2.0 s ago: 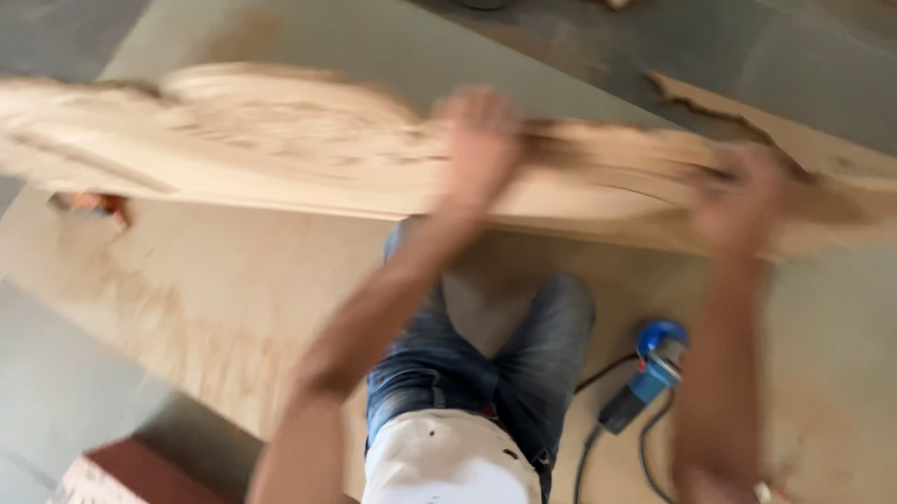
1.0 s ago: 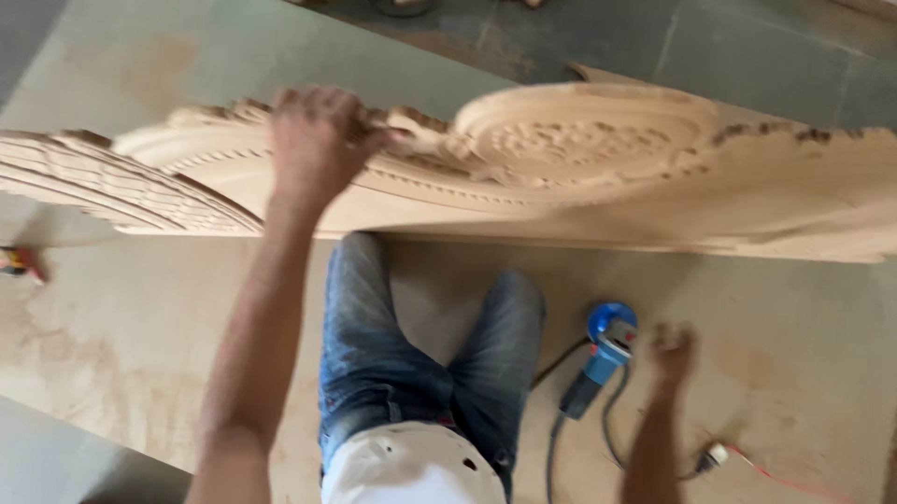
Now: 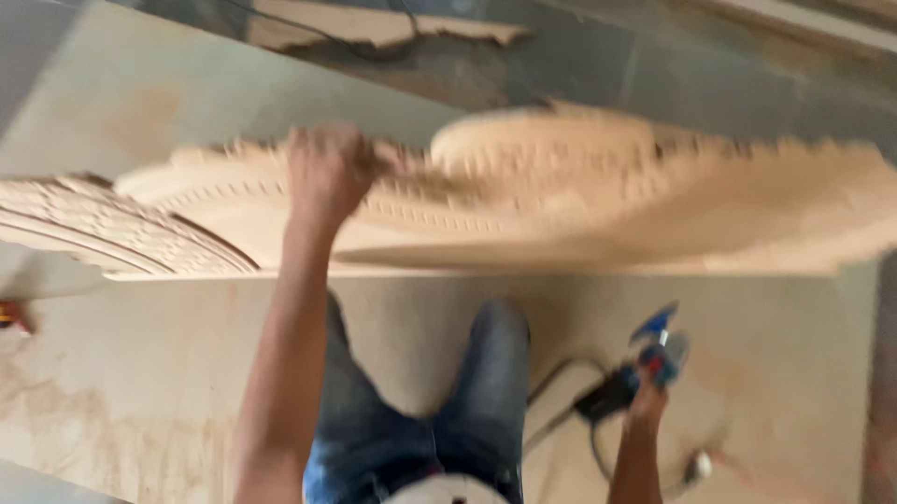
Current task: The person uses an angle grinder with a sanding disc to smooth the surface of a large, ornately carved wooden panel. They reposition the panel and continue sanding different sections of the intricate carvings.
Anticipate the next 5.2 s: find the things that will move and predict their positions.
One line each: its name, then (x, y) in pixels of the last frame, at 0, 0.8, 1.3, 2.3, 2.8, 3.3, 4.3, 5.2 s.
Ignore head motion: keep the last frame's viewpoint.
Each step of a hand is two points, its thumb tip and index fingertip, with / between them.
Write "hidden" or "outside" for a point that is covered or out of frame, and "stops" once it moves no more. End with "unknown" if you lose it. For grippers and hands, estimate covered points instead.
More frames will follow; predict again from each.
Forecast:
carved wooden panel: (533, 210) (483, 211) (500, 211) (489, 208) (512, 214) (522, 223) (515, 222) (524, 228)
blue angle grinder: (634, 375) (597, 351) (567, 311) (398, 65) (394, 94) (560, 105) (437, 99) (575, 127)
left hand: (397, 162)/(361, 155) (423, 142)/(390, 127) (422, 146)/(386, 122) (446, 174)/(410, 145) (448, 179)/(411, 149) (444, 173)/(410, 153) (444, 165)/(415, 145) (455, 171)/(422, 145)
right hand: (649, 355)/(638, 347) (843, 345)/(759, 293) (836, 185)/(781, 139) (648, 108)/(621, 11) (642, 116)/(636, 46) (706, 152)/(695, 15) (603, 133)/(637, 73) (661, 145)/(688, 60)

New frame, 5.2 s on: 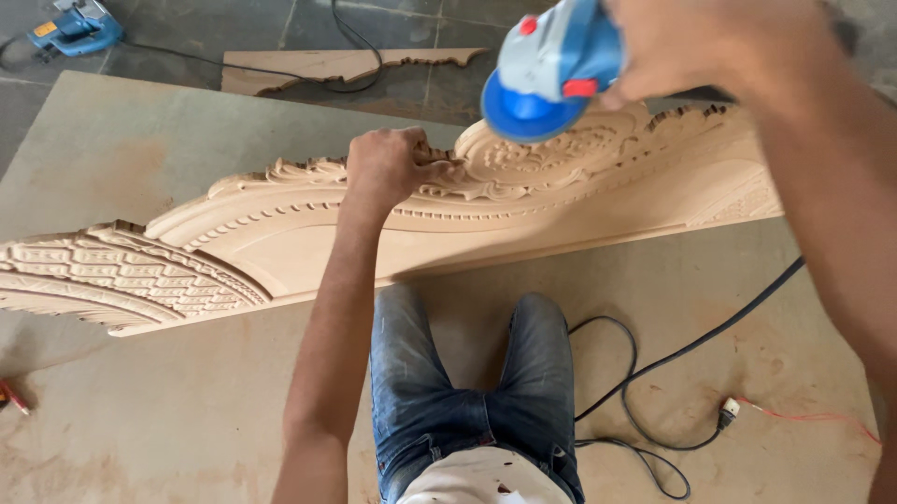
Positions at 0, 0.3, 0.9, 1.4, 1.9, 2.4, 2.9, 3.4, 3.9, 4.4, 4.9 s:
blue angle grinder: (589, 56) (550, 70) (678, 66) (558, 71) (617, 70) (678, 70) (579, 85) (661, 90) (626, 80) (671, 80) (603, 79)
left hand: (451, 172)/(418, 156) (449, 172)/(418, 156) (441, 172)/(414, 159) (441, 174)/(415, 159) (443, 175)/(418, 158) (447, 180)/(429, 161) (458, 174)/(443, 162) stops
right hand: (620, 109)/(625, 45) (586, 121)/(595, 62) (673, 118)/(708, 60) (581, 125)/(601, 72) (631, 127)/(655, 78) (671, 125)/(698, 67) (601, 137)/(618, 82) (662, 141)/(683, 93) (634, 139)/(647, 88) (675, 134)/(705, 79) (621, 134)/(634, 91)

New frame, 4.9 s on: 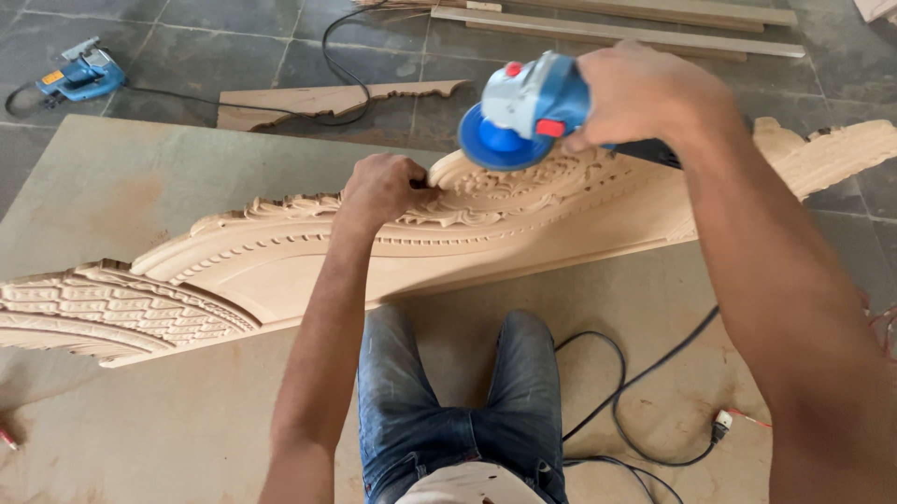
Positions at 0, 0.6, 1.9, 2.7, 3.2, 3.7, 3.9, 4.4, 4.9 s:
carved wooden panel: (484, 238) (486, 238) (485, 237) (505, 239) (458, 246) (393, 255) (386, 253) (389, 249) (393, 251)
blue angle grinder: (561, 104) (636, 107) (634, 98) (679, 101) (665, 100) (509, 96) (480, 95) (469, 112) (540, 106)
left hand: (436, 198)/(425, 185) (435, 198)/(425, 183) (435, 195)/(422, 183) (447, 194)/(435, 182) (387, 211)/(378, 193) (350, 202)/(336, 176) (353, 195)/(349, 172) (363, 193)/(353, 178) (357, 195)/(355, 181)
right hand: (580, 153)/(591, 113) (640, 157)/(664, 111) (628, 151)/(644, 101) (678, 147)/(698, 115) (658, 149)/(681, 107) (517, 145)/(535, 100) (492, 142)/(506, 97) (483, 155)/(496, 113) (542, 150)/(555, 104)

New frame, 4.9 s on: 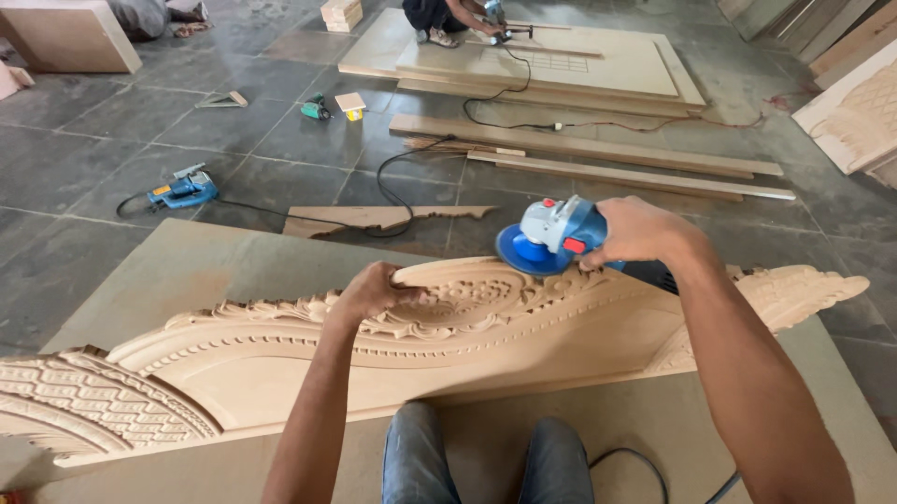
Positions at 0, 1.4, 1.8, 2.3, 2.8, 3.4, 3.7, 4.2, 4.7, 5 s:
blue angle grinder: (583, 235) (531, 228) (502, 236) (580, 239) (506, 232) (573, 231) (526, 224) (525, 237) (590, 240) (514, 231)
right hand: (586, 271)/(595, 234) (538, 260)/(542, 228) (517, 265)/(521, 233) (583, 274)/(589, 244) (517, 268)/(519, 232) (575, 267)/(584, 229) (534, 261)/(540, 224) (533, 273)/(546, 233) (587, 277)/(595, 240) (523, 268)/(533, 227)

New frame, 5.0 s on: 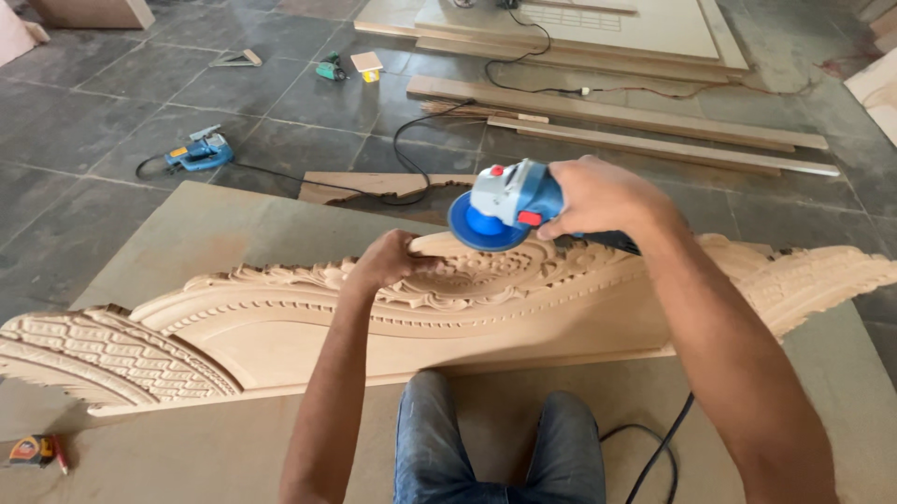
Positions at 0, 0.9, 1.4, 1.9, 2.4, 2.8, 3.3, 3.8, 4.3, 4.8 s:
blue angle grinder: (538, 202) (629, 219) (531, 203) (602, 220) (588, 204) (577, 211) (600, 204) (572, 214) (598, 205) (605, 214)
right hand: (547, 239)/(558, 197) (625, 254)/(632, 217) (543, 240)/(556, 198) (600, 256)/(610, 214) (587, 244)/(595, 202) (581, 249)/(594, 209) (599, 244)/(608, 201) (575, 251)/(590, 207) (595, 247)/(604, 209) (604, 252)/(616, 213)

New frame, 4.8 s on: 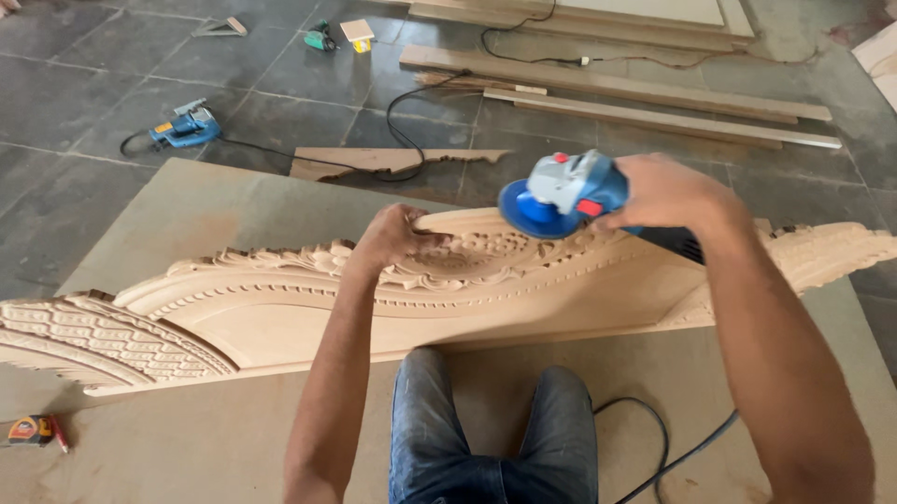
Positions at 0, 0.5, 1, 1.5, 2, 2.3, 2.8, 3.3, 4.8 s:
carved wooden panel: (457, 300) (474, 302) (481, 302) (487, 303) (483, 307) stops
blue angle grinder: (601, 192) (675, 211) (626, 264) (616, 276) (614, 278) (612, 278) (607, 268) (605, 248) (605, 273)
left hand: (442, 245)/(435, 232) (466, 251)/(457, 233) (464, 244)/(451, 230) (470, 244)/(452, 230) (469, 248)/(453, 230) (468, 248)/(454, 231) (473, 247)/(459, 231) (474, 245)/(451, 229) (472, 247)/(444, 234)
right hand: (600, 232)/(613, 191) (665, 202)/(658, 196) (633, 258)/(606, 251) (609, 280)/(599, 262) (603, 279)/(596, 263) (601, 279)/(594, 265) (590, 270)/(589, 258) (594, 248)/(585, 236) (591, 272)/(587, 261)

